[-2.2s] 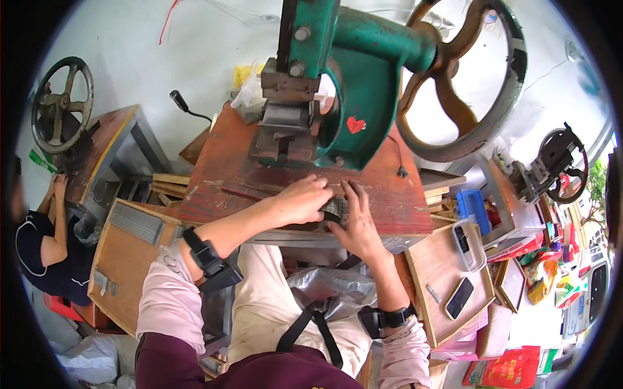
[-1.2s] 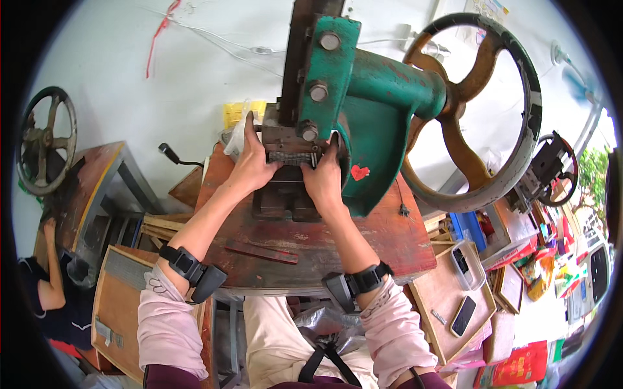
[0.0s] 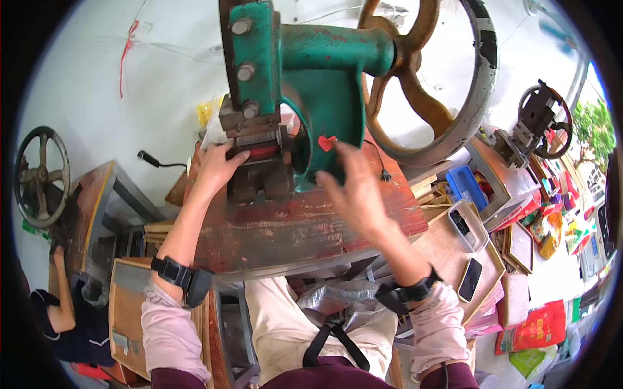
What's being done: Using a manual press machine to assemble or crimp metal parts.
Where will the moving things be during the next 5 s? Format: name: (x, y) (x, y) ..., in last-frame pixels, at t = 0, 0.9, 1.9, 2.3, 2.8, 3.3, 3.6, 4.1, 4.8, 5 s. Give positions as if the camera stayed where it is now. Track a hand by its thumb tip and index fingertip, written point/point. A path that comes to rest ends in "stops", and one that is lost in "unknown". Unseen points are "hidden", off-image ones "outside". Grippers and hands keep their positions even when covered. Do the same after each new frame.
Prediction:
stack of ribbed metal strips: (256, 139) (256, 139) (256, 139) (256, 139) (267, 146) (261, 157) (258, 164) (262, 253) (332, 317) (338, 309)
flat red bar: (248, 152) (248, 149) (248, 150) (245, 206) (241, 232) stops
large spoked press handwheel: (421, 63) (443, 66) (426, 59) (426, 66) (425, 61) (433, 66) (435, 61) (413, 158) stops
left hand: (246, 154)/(232, 142) (261, 147)/(262, 148) (252, 152)/(233, 152) (232, 218)/(221, 204) (280, 165)/(265, 137) (271, 162)/(267, 143) (254, 165)/(260, 163) (251, 232)/(272, 220) (330, 309)/(337, 313) (330, 300)/(343, 303)
right hand: (326, 175)/(338, 140) (449, 136)/(473, 134) (478, 30)/(487, 40) (453, 3)/(472, 4) (457, 0)/(476, 1) (457, 1)/(475, 6) outside/(483, 1) (403, 166)/(403, 150) (362, 217)/(371, 206) (365, 220)/(373, 210)

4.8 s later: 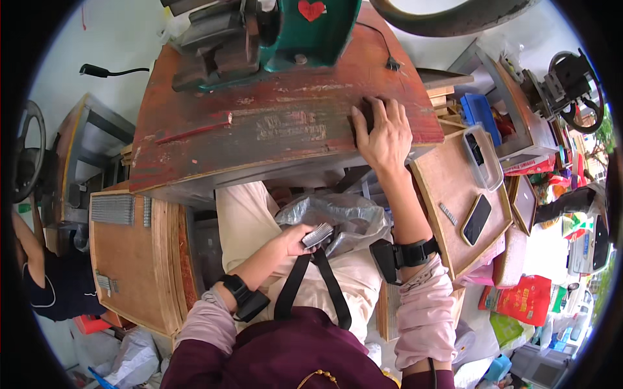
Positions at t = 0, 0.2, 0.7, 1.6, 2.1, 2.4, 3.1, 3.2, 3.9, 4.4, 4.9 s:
single ribbed metal strip: hidden hidden hidden (349, 230) (343, 236) (340, 247) (307, 198) (314, 194) (427, 200) (456, 201) (454, 201)
left hand: (316, 225)/(324, 231) (313, 214)/(329, 219) (304, 211)/(332, 218) (321, 236)/(318, 217) (320, 231)/(332, 224) (322, 240)/(335, 234) (313, 219)/(315, 209) (316, 220)/(316, 209) (261, 220)/(251, 197) (146, 228)/(143, 227) (141, 208)/(130, 202)
right hand: (358, 108)/(372, 97) (362, 112)/(374, 100) (343, 228)/(341, 204) (371, 215)/(365, 209) (374, 211)/(363, 206) (371, 212)/(358, 210) (325, 221)/(326, 218) (326, 222)/(328, 215) (424, 178)/(423, 173) (458, 200)/(459, 203) (436, 201)/(442, 200)

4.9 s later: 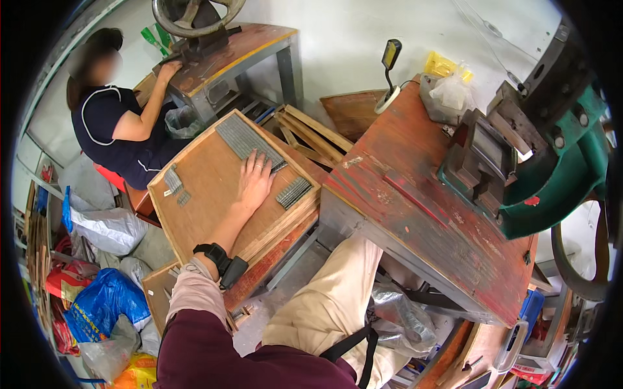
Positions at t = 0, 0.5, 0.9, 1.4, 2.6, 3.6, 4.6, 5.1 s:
stack of ribbed metal strips: hidden (278, 165) (279, 171) (367, 205) (474, 139) (482, 140) (490, 143) hidden
flat red bar: (415, 200) (415, 200) (415, 200) (415, 200) (415, 200) (471, 143) (478, 148) (466, 141)
large spoked press handwheel: (592, 219) (592, 219) (592, 219) (592, 219) (592, 219) (592, 219) (602, 220) (606, 220)
left hand: (273, 175)/(268, 160) (277, 179)/(267, 162) (276, 180)/(273, 166) (360, 228)/(373, 203) (462, 135)/(469, 89) (463, 140)/(457, 122) (476, 150)/(456, 111) (480, 148)/(458, 122)
right hand: (464, 354)/(466, 355) (454, 336)/(461, 336) (455, 323)/(465, 322) (472, 304)/(484, 292) (486, 159)/(521, 156) (500, 172)/(523, 161) unknown

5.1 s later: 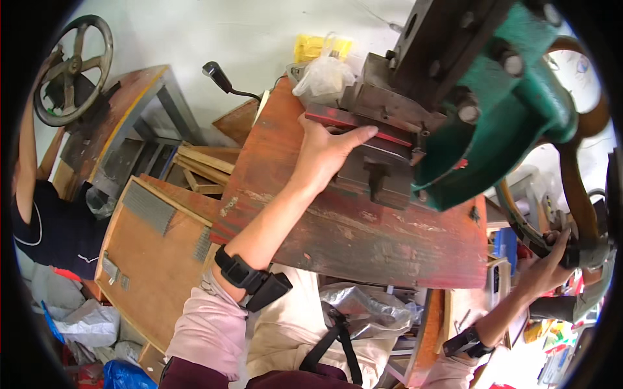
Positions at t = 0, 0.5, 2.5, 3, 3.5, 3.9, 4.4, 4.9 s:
stack of ribbed metal strips: hidden hidden (393, 130) (380, 150) (358, 270) (337, 309) hidden hidden
flat red bar: (358, 127) (379, 124) (316, 225) stops
large spoked press handwheel: (569, 151) (580, 156) hidden hidden (571, 150) (559, 143) stops
left hand: (376, 131)/(345, 107) (384, 131)/(357, 105) (390, 151)/(404, 128) (382, 166)/(386, 142) (350, 250)/(374, 255) (343, 296)/(349, 305) (304, 296)/(306, 289) (178, 219)/(169, 210)

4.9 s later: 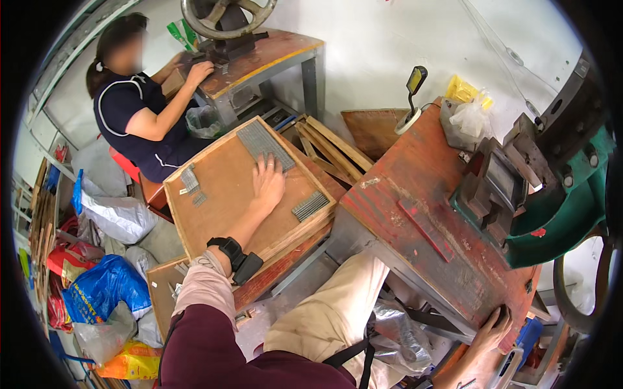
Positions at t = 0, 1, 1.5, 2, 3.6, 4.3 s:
stack of ribbed metal strips: hidden (281, 179) (482, 294) (486, 276) (523, 180) (523, 180)
flat red bar: (425, 230) (425, 230) (425, 230) (425, 230) (493, 176) (492, 174)
left hand: (282, 174)/(277, 162) (287, 180)/(285, 176) (454, 287)/(468, 267) (458, 274)/(484, 245) (486, 173)/(476, 144) (489, 177)/(476, 148)
right hand: (500, 310)/(506, 307) (492, 307)/(500, 303) (464, 300)/(494, 278) (473, 285)/(501, 260) (486, 284)/(504, 276) (486, 286)/(492, 280)

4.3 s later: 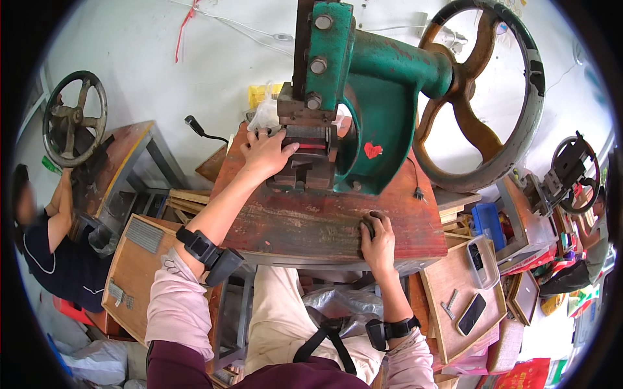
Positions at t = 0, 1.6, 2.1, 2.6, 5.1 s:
stack of ribbed metal strips: (307, 132) (307, 132) (307, 132) hidden (312, 148)
flat red bar: (295, 145) (298, 134) (297, 142) (288, 144) (276, 223)
large spoked press handwheel: (474, 90) (474, 90) (490, 96) (486, 101) hidden
left hand: (299, 147)/(280, 134) (288, 140)/(275, 122) (305, 143)/(295, 139) (300, 147)/(295, 152) (305, 160)/(302, 151)
right hand: (366, 225)/(368, 217) (360, 228)/(364, 217) (512, 40)/(523, 48) (482, 165)/(487, 170) unknown

